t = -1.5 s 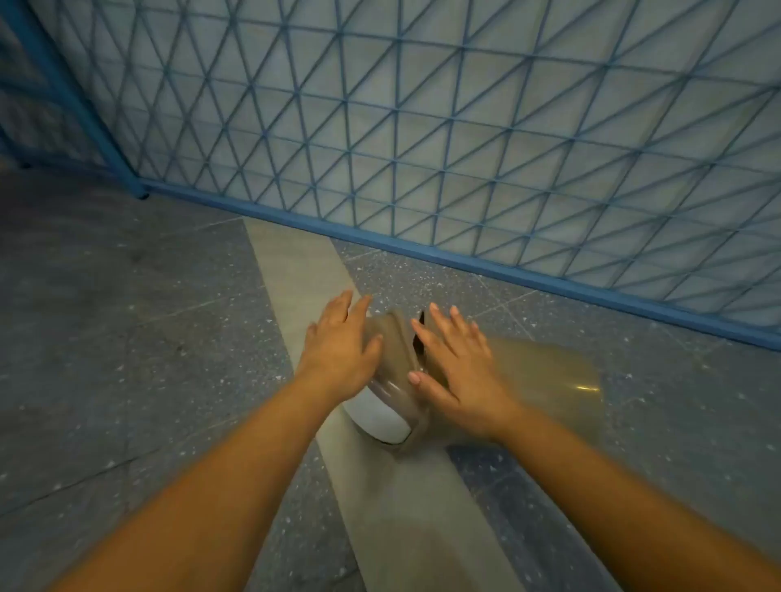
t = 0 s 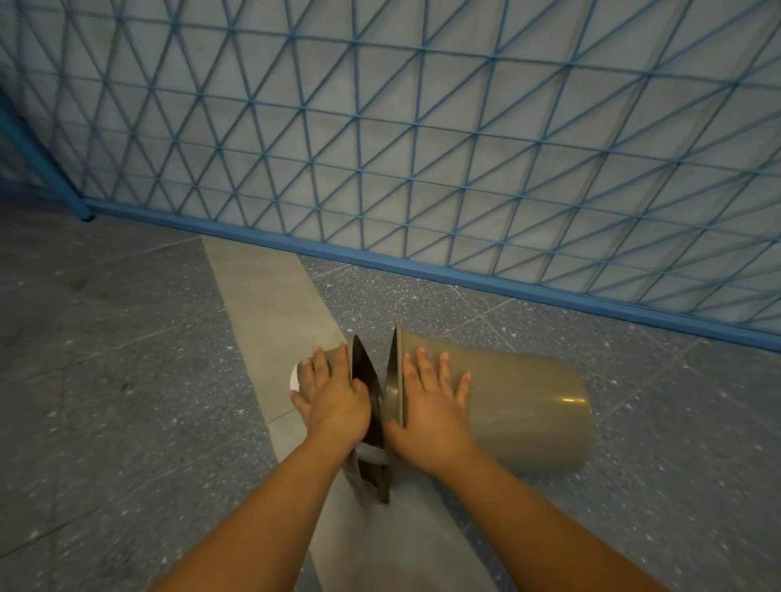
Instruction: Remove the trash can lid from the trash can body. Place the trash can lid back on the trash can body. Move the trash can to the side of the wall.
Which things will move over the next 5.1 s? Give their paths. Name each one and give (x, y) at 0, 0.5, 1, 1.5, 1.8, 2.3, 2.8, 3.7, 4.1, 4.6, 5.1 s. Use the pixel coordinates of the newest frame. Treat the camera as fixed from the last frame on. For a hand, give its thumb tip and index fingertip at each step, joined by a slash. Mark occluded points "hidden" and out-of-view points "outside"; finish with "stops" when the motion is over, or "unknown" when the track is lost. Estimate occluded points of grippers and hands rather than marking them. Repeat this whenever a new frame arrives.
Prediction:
brown swing lid with white flap: (348, 409) (336, 373) (400, 287) (448, 282) (453, 308) (501, 298) (494, 314) (490, 335) (481, 337) (479, 336) (474, 339)
brown plastic trash can body: (491, 409) (502, 391) (471, 383) (488, 387) (456, 441) stops
left hand: (353, 378)/(338, 340) (334, 342)/(334, 283) (419, 283)/(447, 195) (469, 307)/(514, 238) (506, 353)/(544, 307) (366, 218)/(356, 182) (408, 279)/(428, 252) (410, 283)/(427, 264) (385, 319)/(392, 312) (393, 331)/(399, 334) (413, 286)/(414, 303)
right hand: (390, 414)/(409, 348) (445, 369)/(452, 305) (553, 375)/(570, 328) (582, 302)/(576, 276) (532, 263)/(507, 275) (584, 304)/(565, 302) (572, 293)/(555, 300) (545, 319)/(541, 289) (545, 328)/(541, 296) (544, 332)/(540, 303) (549, 314)/(533, 332)

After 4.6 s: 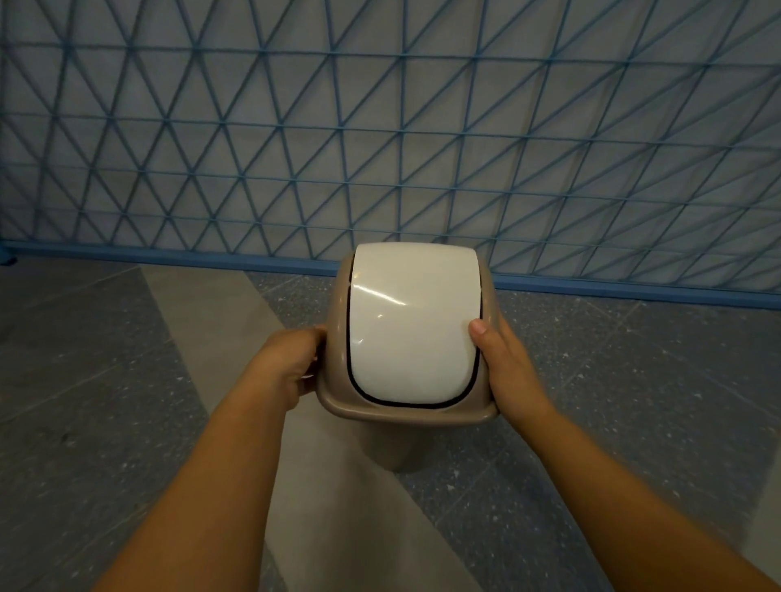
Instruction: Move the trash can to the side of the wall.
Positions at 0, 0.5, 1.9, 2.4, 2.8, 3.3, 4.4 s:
brown swing lid with white flap: (411, 333) (410, 337) (413, 336) (506, 257) (513, 227) (512, 216) (511, 214)
brown plastic trash can body: (403, 442) (403, 442) (404, 439) (488, 350) (496, 316) (497, 303) (495, 302)
left hand: (333, 340)/(339, 341) (349, 291)/(352, 309) (330, 385)/(339, 374) (437, 297)/(444, 295) (452, 263)/(453, 262) (449, 249)/(450, 249) (452, 249)/(452, 249)
right hand: (470, 321)/(470, 292) (483, 301)/(470, 321) (495, 395)/(492, 378) (582, 303)/(580, 296) (583, 265)/(581, 264) (577, 253)/(576, 252) (575, 249)/(567, 254)

